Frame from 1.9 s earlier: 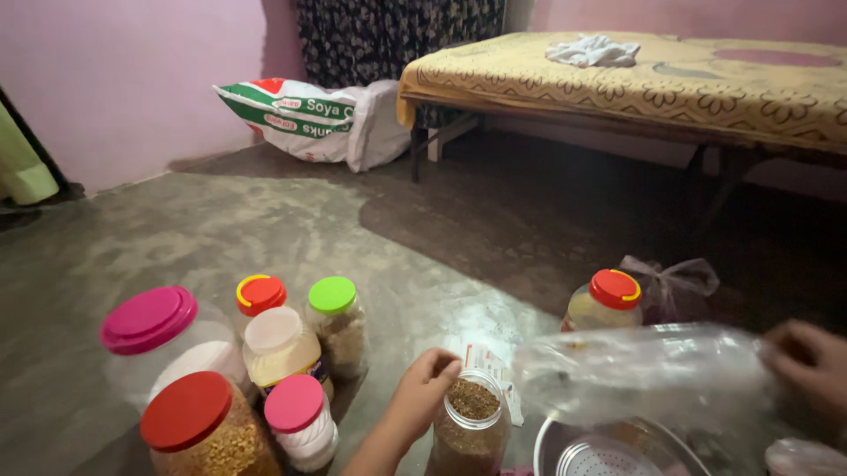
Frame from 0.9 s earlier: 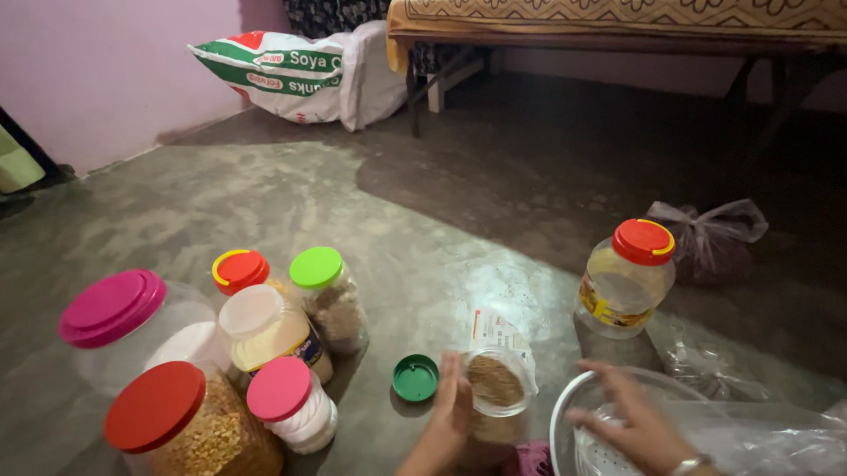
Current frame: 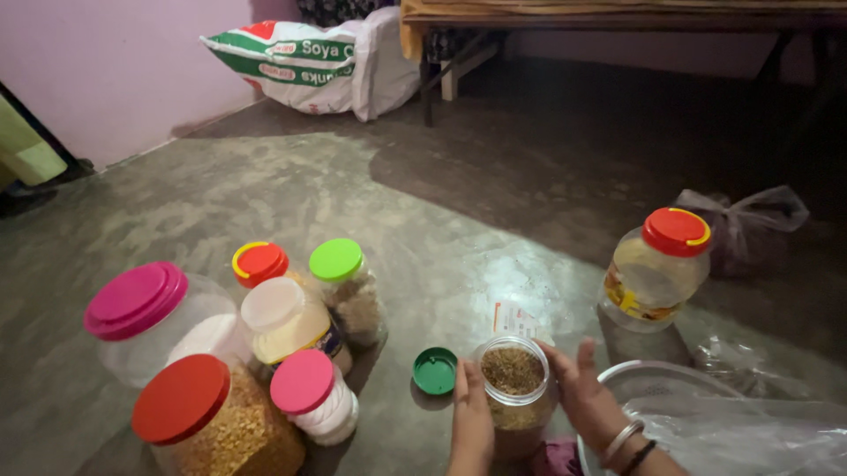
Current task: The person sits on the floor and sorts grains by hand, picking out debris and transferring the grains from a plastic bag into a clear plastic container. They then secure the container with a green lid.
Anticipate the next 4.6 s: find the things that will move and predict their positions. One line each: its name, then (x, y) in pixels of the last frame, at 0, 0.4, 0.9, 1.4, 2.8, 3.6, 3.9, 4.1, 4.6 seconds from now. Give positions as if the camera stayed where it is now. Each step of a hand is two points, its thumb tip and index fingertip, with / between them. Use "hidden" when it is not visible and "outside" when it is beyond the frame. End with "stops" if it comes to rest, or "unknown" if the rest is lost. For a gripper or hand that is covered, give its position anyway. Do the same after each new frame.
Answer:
clear jar of brown grains: (513, 401) (517, 408) (488, 418) (485, 419) (501, 422) (503, 419) (487, 410) stops
left hand: (467, 366)/(465, 357) (511, 418)/(464, 382) (513, 447)/(466, 368) (513, 450)/(464, 368) (444, 395)/(442, 372) (450, 411)/(443, 386) (419, 400)/(442, 381) (393, 402)/(418, 390) (393, 409)/(413, 405)
right hand: (583, 351)/(532, 350) (566, 343)/(527, 345) (509, 403)/(493, 390) (497, 402)/(487, 389) (583, 367)/(594, 344) (535, 464)/(541, 345) (483, 418)/(498, 343) (485, 412)/(501, 339) (492, 411)/(489, 338)

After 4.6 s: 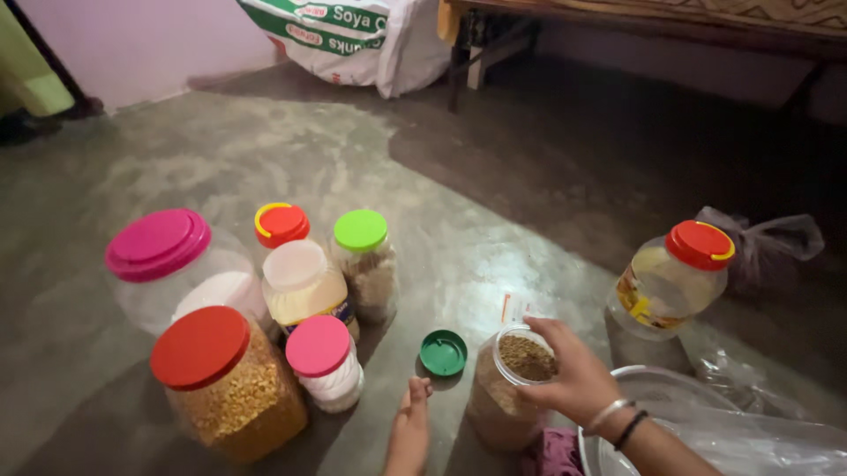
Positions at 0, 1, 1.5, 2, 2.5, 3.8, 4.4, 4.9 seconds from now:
clear jar of brown grains: (513, 387) (510, 392) (531, 379) (527, 384) (524, 387) (526, 382) (521, 384) (515, 391)
left hand: (411, 384)/(427, 384) (431, 377)/(445, 375) (438, 377)/(453, 376) (441, 374)/(455, 375) (434, 373)/(447, 374) (438, 377)/(450, 377) (434, 376)/(447, 372) (431, 369)/(433, 363)
right hand: (523, 392)/(526, 323) (510, 398)/(536, 325) (548, 385)/(548, 316) (519, 373)/(571, 326) (525, 384)/(538, 320) (522, 409)/(554, 311) (539, 394)/(533, 313) (546, 380)/(566, 302)

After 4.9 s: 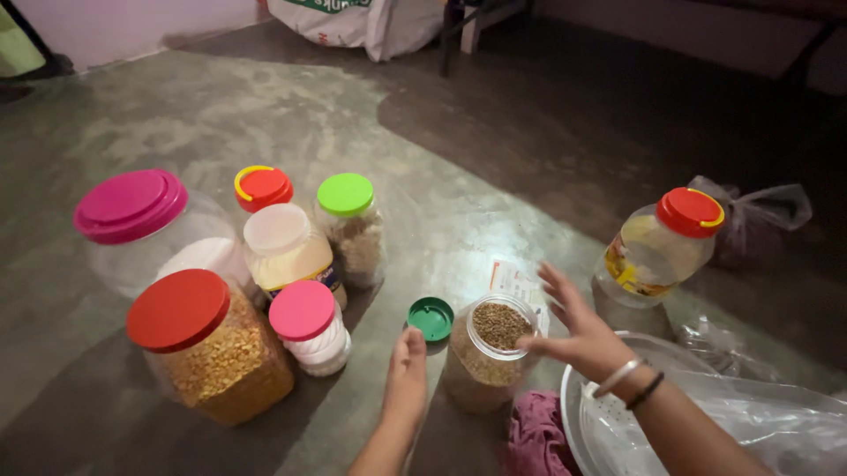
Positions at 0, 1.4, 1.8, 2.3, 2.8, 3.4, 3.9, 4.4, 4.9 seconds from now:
clear jar of brown grains: (490, 353) (490, 353) (490, 353) (509, 356) (534, 362) (529, 364) (530, 364) (541, 359) (537, 366)
dark green lid: (430, 319) (426, 279) (511, 291) (540, 346) (614, 364) (602, 365) (599, 365) (559, 332) (542, 329)
left hand: (412, 337)/(415, 331) (417, 280)/(415, 282) (461, 300)/(467, 292) (528, 392)/(484, 301) (581, 415)/(587, 323) (563, 414)/(578, 323) (569, 414)/(566, 316) (558, 395)/(524, 297) (558, 382)/(510, 313)
right hand: (525, 345)/(547, 269) (549, 332)/(565, 277) (517, 333)/(519, 264) (550, 374)/(565, 341) (608, 358)/(602, 323) (598, 369)/(638, 358) (608, 415)/(563, 320) (561, 382)/(544, 299) (524, 358)/(531, 299)

